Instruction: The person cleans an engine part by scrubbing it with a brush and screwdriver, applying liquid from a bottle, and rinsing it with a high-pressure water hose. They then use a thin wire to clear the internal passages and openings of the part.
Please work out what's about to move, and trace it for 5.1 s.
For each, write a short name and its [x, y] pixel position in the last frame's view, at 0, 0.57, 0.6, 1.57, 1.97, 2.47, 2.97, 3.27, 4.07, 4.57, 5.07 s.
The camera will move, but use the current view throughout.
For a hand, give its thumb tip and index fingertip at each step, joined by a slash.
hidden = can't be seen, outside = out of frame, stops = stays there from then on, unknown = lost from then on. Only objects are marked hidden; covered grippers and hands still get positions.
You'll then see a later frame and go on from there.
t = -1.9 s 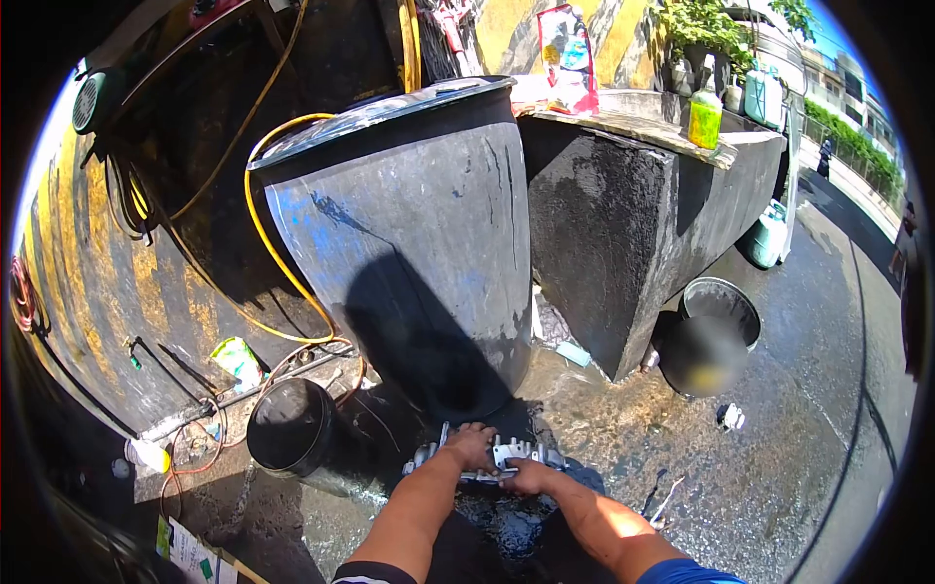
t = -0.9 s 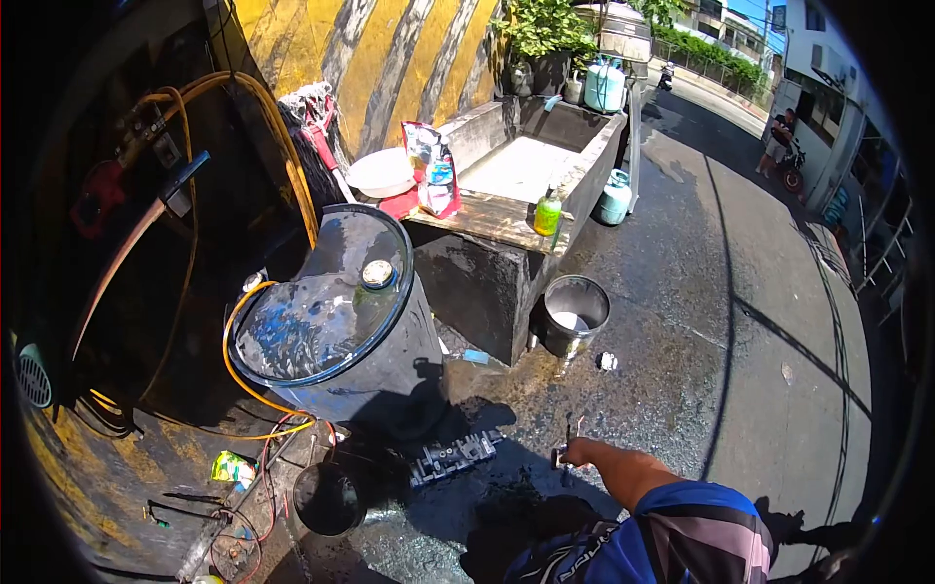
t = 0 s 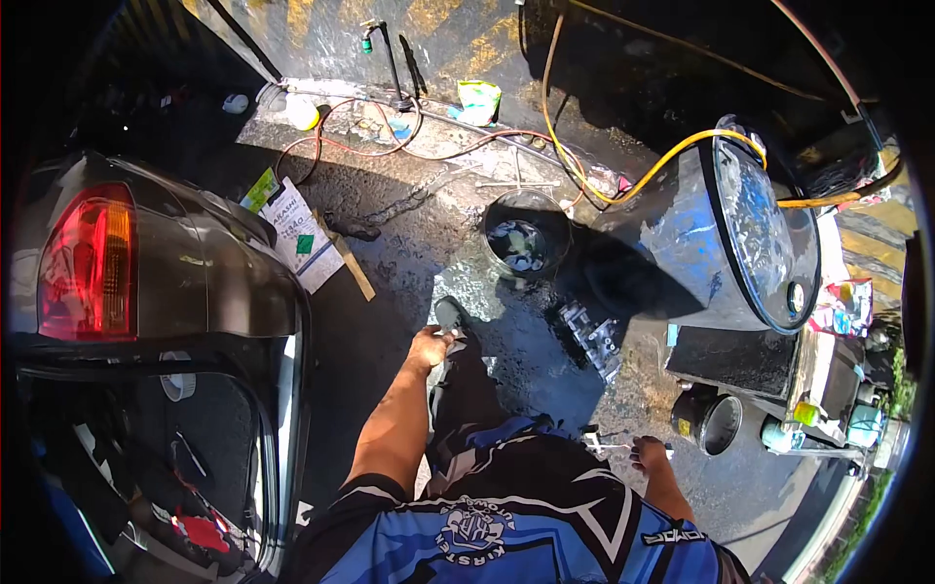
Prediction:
left hand: [455, 334]/[439, 329] [362, 198]/[354, 204] [363, 191]/[355, 195] [245, 133]/[245, 151] [194, 114]/[194, 126] [170, 135]/[172, 146] [153, 142]/[154, 150] [135, 122]/[136, 129] [140, 116]/[141, 118] [146, 109]/[144, 113] [152, 93]/[153, 98]
right hand: [632, 439]/[632, 443] [560, 271]/[565, 274] [556, 265]/[561, 268] [351, 60]/[361, 64] [291, 55]/[301, 57] [244, 53]/[250, 56] [219, 62]/[222, 63] [186, 69]/[193, 67] [165, 90]/[169, 93] [151, 101]/[154, 106] [159, 93]/[162, 96]

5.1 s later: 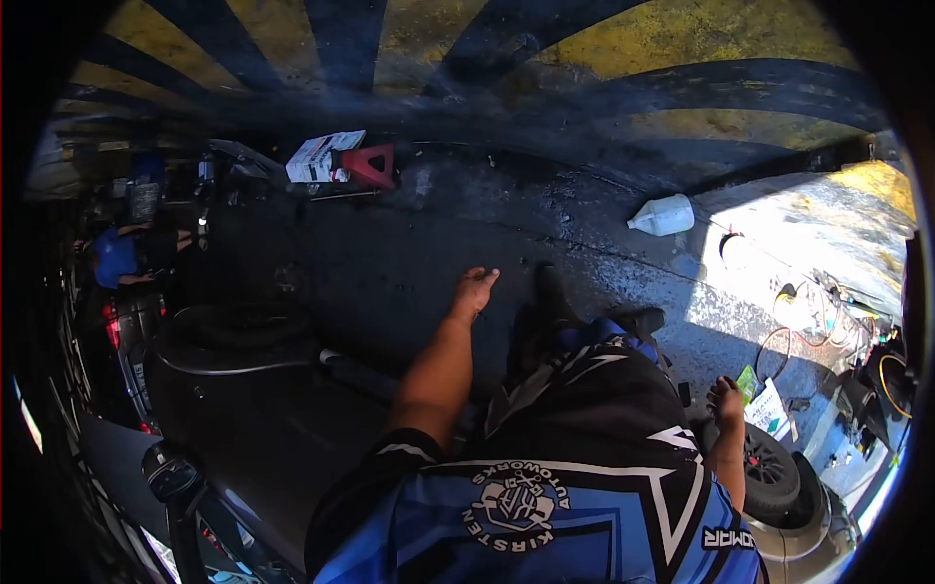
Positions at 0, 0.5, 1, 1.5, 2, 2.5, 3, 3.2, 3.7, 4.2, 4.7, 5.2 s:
left hand: [495, 270]/[482, 269] [564, 300]/[540, 297] [506, 277]/[490, 278] [432, 341]/[435, 343] [416, 263]/[417, 272] [427, 224]/[429, 232] [440, 223]/[445, 233] [441, 225]/[438, 224] [399, 216]/[404, 227] [450, 235]/[455, 249] stops
right hand: [720, 377]/[718, 375] [753, 396]/[747, 396] [733, 348]/[729, 348] [554, 179]/[559, 174] [419, 162]/[427, 156] [420, 150]/[424, 148] [420, 147]/[423, 146] [416, 162]/[421, 160] [407, 167]/[415, 164] [404, 190]/[410, 187] stops

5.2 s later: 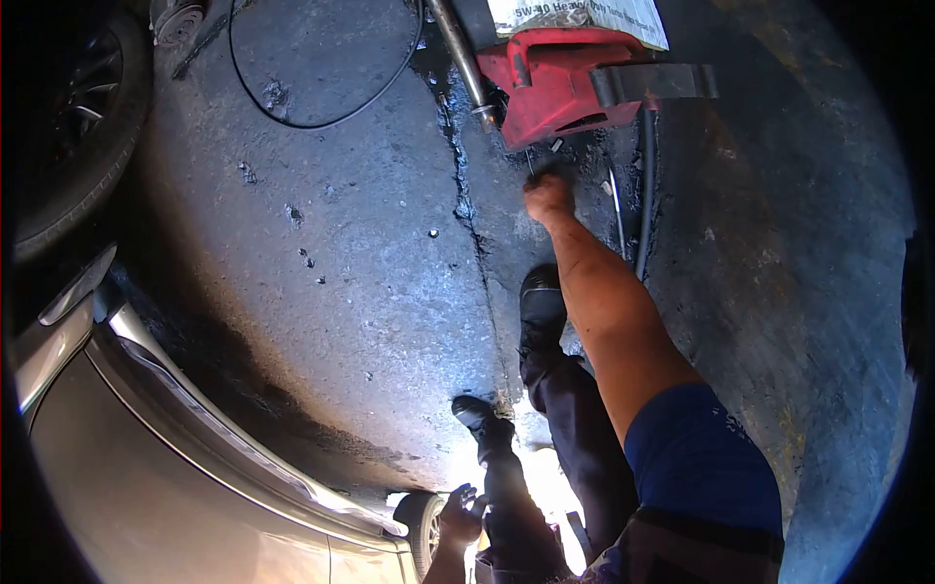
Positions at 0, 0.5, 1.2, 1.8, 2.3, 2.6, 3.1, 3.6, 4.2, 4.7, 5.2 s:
thin metal wire: [529, 161] [533, 162] [576, 233] [515, 580] outside outside outside outside outside outside outside
left hand: [484, 498]/[468, 485] [491, 495]/[471, 478] [522, 439]/[507, 416] outside/[490, 573] outside outside outside outside outside outside outside
right hand: [528, 185]/[538, 187] [532, 186]/[542, 186] [567, 285]/[572, 291] outside/[546, 572] outside outside outside outside outside outside outside

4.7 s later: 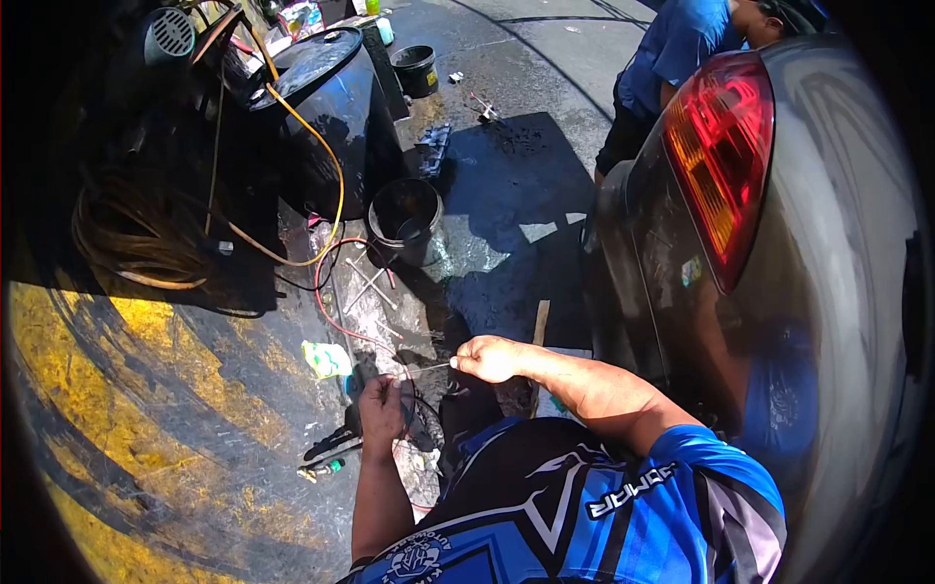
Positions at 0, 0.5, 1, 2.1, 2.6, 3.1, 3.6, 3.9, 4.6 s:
thin metal wire: [427, 368] [440, 137] [470, 72] [462, 100] [458, 113] [453, 118] [453, 127] stops
left hand: [396, 381]/[395, 378] [413, 139]/[414, 145] [455, 77]/[456, 80] [446, 120]/[430, 121] [456, 126]/[439, 125] [451, 134]/[436, 139] [453, 132]/[435, 137] [451, 127]/[436, 136] [454, 122]/[439, 128]
right hand: [451, 363]/[469, 372] [458, 134]/[465, 145] [484, 66]/[488, 74] [473, 96]/[464, 99] [470, 108]/[462, 111] [467, 114]/[458, 117] [465, 124]/[457, 127] stops

